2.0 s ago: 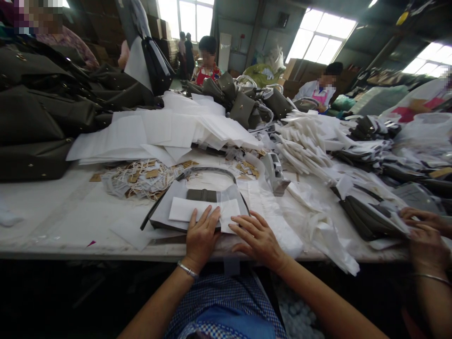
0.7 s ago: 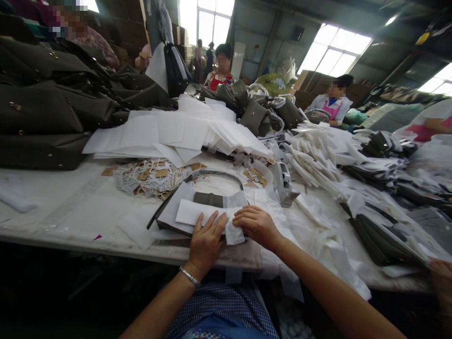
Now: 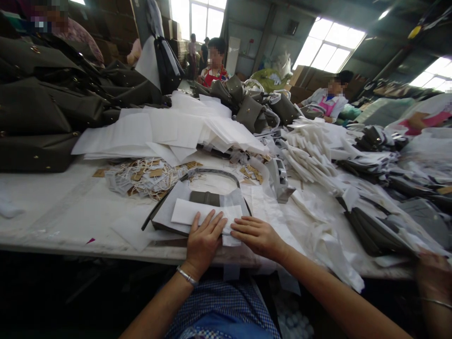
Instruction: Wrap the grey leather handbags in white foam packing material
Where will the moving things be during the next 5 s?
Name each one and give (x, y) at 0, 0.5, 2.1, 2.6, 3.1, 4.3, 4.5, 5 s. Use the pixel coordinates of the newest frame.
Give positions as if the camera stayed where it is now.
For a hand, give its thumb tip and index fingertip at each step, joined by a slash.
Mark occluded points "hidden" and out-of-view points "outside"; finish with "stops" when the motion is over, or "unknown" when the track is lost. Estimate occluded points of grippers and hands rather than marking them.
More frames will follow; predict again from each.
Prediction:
grey leather handbag: (203, 203) (204, 203) hidden hidden (214, 205) (210, 205) stops
thin white foam strip: (232, 229) (233, 233) hidden hidden (238, 221) (233, 279) (234, 278) (239, 226)

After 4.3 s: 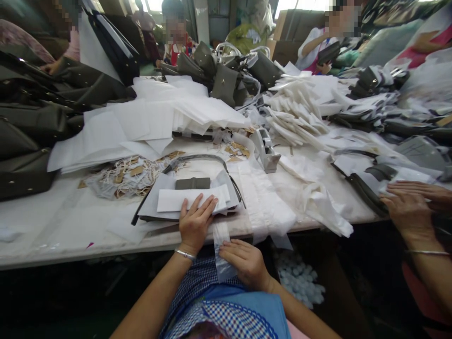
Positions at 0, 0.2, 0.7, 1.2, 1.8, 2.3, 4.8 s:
thin white foam strip: (222, 250) (222, 249) (219, 204) (220, 201) (220, 198) (219, 197) hidden
left hand: (213, 212)/(217, 199) (213, 212)/(218, 199) (210, 212)/(217, 204) (206, 210)/(213, 201) (207, 210)/(217, 200) (204, 213)/(215, 199) unknown
right hand: (232, 259)/(218, 254) (232, 266)/(218, 258) (226, 199)/(212, 201) (214, 194)/(217, 190) (213, 183)/(214, 183) (272, 144)/(272, 145) (286, 173)/(287, 177)

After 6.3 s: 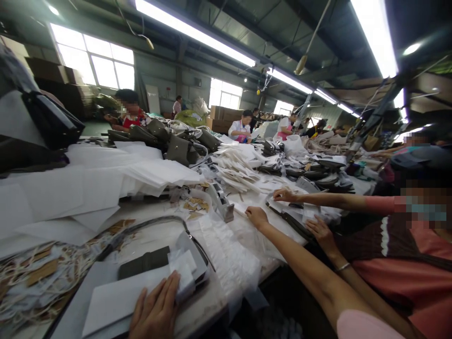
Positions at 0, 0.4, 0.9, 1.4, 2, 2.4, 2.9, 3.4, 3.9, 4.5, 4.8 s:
piece of clear tape: (242, 212) (238, 215) (184, 255) (173, 262) (173, 263) (174, 263) hidden hidden hidden hidden hidden
left hand: (168, 297)/(178, 274) (169, 301)/(178, 272) (169, 297)/(179, 273) (168, 297)/(178, 275) (167, 296)/(179, 275) (168, 297)/(181, 276) (170, 296)/(180, 276) (169, 302)/(180, 279) (169, 307)/(180, 283) (173, 303)/(181, 280) (173, 297)/(179, 276)
right hand: (244, 211)/(247, 213) (245, 218)/(245, 220) (188, 257)/(196, 249) (176, 259)/(179, 250) (175, 258)/(175, 253) (174, 260)/(176, 253) (172, 244)/(171, 245) (174, 246)/(167, 240) (163, 266)/(166, 251) (158, 262)/(160, 248) (182, 300)/(174, 270)

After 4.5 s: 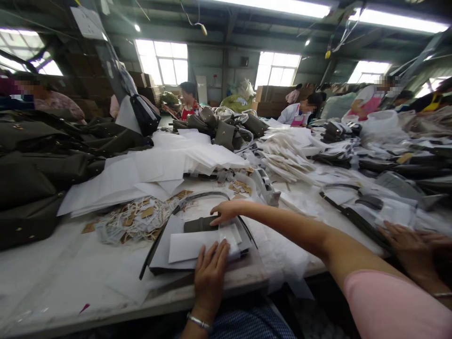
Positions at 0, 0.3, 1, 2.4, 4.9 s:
grey leather handbag: (200, 232) (200, 231) (201, 233) (207, 218) (202, 207)
folded white foam sheet: (201, 245) (199, 242) (200, 245) (207, 228) (199, 211)
thin white foam strip: (229, 239) (227, 235) (228, 236) (230, 211) (220, 187)
left hand: (224, 259)/(229, 245) (223, 255)/(228, 242) (224, 256)/(228, 245) (194, 259)/(200, 241) (189, 244)/(184, 228)
right hand: (211, 226)/(212, 216) (230, 260)/(224, 236) (222, 240)/(218, 235) (222, 250)/(222, 240) (216, 220)/(208, 216)

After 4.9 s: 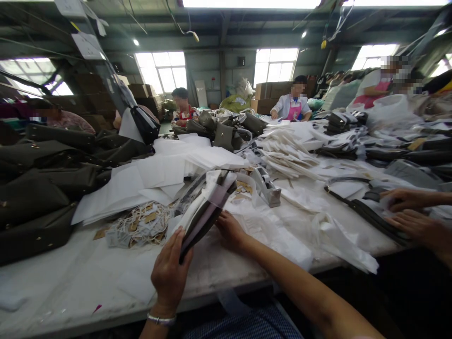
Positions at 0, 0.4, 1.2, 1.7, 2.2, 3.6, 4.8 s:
grey leather handbag: (201, 209) (225, 232) (220, 232) (224, 231) (225, 231) (219, 232) (227, 232)
folded white foam sheet: (198, 213) (229, 243) (224, 245) (229, 239) (230, 242) (224, 243) (230, 240)
thin white foam strip: (218, 188) (253, 231) stops
thin white foam strip: (230, 301) (230, 301) (210, 219) (210, 249) (221, 261) (209, 213) (212, 248)
left hand: (189, 246)/(182, 230) (207, 270)/(219, 260) (208, 274)/(220, 262) (210, 274)/(220, 262) (209, 273)/(213, 265) (207, 272)/(215, 264) (212, 276)/(212, 265)
right hand: (216, 221)/(208, 218) (241, 262)/(231, 269) (200, 204)/(205, 206) (215, 254)/(210, 263) (228, 281)/(222, 295) (199, 202)/(202, 201) (215, 261)/(211, 264)

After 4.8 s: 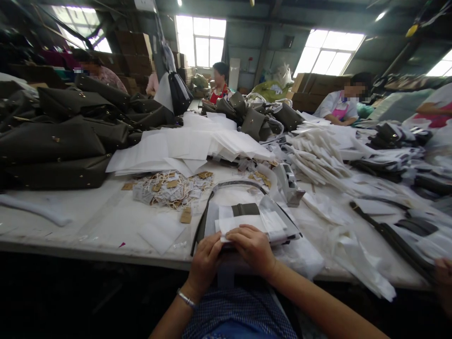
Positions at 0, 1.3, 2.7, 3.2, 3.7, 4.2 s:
thin white foam strip: (227, 226) (224, 228) (229, 285) (229, 289) (238, 279) (228, 230)
left hand: (223, 250)/(224, 241) (221, 250)/(232, 240) (221, 248)/(234, 239) (222, 247)/(235, 238) (223, 250)/(234, 240) (221, 250)/(227, 246)
right hand: (231, 238)/(226, 240) (218, 218)/(217, 213) (241, 285)/(229, 287) (240, 301)/(227, 303) (249, 278)/(235, 281) (230, 222)/(225, 224)

